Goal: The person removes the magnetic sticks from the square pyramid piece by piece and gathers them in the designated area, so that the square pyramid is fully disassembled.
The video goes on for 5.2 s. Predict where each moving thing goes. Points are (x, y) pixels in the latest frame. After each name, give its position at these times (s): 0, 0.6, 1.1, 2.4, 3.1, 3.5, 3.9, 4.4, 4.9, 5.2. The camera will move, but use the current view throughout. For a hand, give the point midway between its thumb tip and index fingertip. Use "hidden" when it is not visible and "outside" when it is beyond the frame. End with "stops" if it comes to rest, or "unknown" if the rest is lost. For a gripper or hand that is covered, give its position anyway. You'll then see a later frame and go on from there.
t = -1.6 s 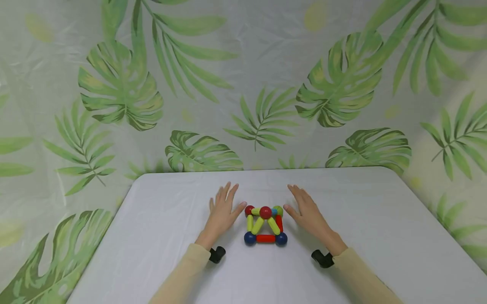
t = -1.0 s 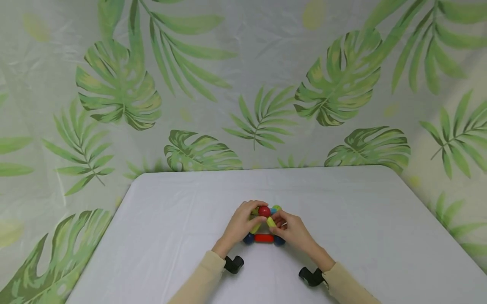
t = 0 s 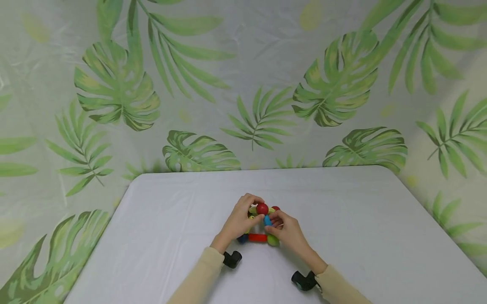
red ball: (262, 209) (267, 213) (265, 213) (260, 204) (253, 188) (256, 189) (262, 190) stops
red ball: (276, 209) (285, 225) (275, 242) (275, 252) (280, 244) stops
dark blue ball: (242, 238) hidden hidden hidden (245, 216) stops
green ball: (273, 240) (266, 250) (246, 243) (243, 246) (249, 245) stops
light blue magnetic stick: (267, 222) (265, 233) (251, 231) (250, 234) (256, 232) stops
yellow-green magnetic stick: (250, 222) hidden hidden (253, 218) (253, 215) (253, 215) (253, 215) (246, 204) (226, 192) (226, 192)
yellow-green magnetic stick: (271, 211) (276, 219) (271, 225) (269, 239) (274, 234) stops
red magnetic stick: (258, 238) (253, 240) hidden (245, 230) stops
yellow-green magnetic stick: hidden (275, 237) (261, 242) (259, 248) (264, 245) stops
left hand: (268, 209) (271, 211) (272, 212) (265, 203) (257, 186) (258, 186) (254, 205) (252, 202) (232, 191) (235, 193)
right hand: (270, 223) (280, 218) (272, 226) (275, 219) (275, 211) stops

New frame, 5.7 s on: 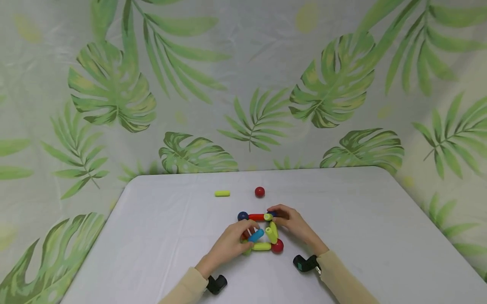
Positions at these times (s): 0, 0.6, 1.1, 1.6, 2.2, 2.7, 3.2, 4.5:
light blue magnetic stick: (256, 236) (223, 201) (224, 198) stops
yellow-green magnetic stick: (268, 217) (268, 217) (268, 217) (265, 217) (227, 204) (225, 201) stops
yellow-green magnetic stick: (271, 235) (271, 235) (271, 235) (271, 235) (271, 235) (271, 235) (267, 236) (221, 205)
left hand: (260, 234) (226, 200) (229, 195) (268, 219) (227, 204) (228, 200) (267, 233) (244, 215)

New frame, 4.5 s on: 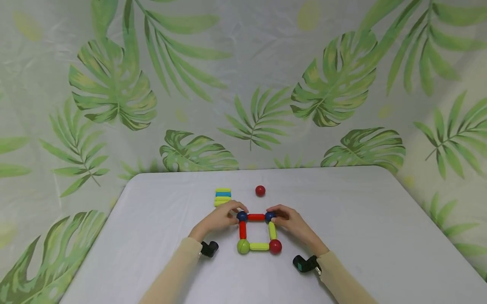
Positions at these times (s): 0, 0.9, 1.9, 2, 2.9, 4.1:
dark blue ball: (242, 216) (248, 186) (247, 191) stops
red magnetic stick: (256, 217) (256, 217) (259, 217) (258, 217) (222, 208) (222, 208)
red magnetic stick: (243, 231) (243, 231) (243, 231) (243, 231) (243, 231) (220, 213)
left hand: (244, 214) (253, 185) (262, 215) (260, 214) (248, 224) (247, 238)

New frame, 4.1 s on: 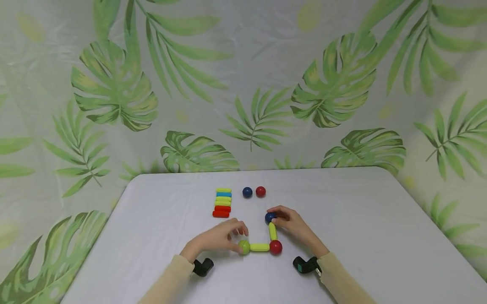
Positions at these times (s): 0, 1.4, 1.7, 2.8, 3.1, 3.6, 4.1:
red ball: (275, 247) (275, 247) (275, 247) (251, 240) (246, 232) (250, 203) (249, 203)
dark blue ball: (270, 218) (270, 218) (270, 218) (277, 224) (276, 228) stops
green ball: (243, 247) (262, 215) stops
yellow-green magnetic stick: (259, 247) hidden (261, 246) (219, 219) stops
yellow-green magnetic stick: (272, 231) (272, 231) (272, 231) (264, 233) stops
right hand: (272, 215) (272, 215) (272, 214) (277, 221) (277, 227) stops

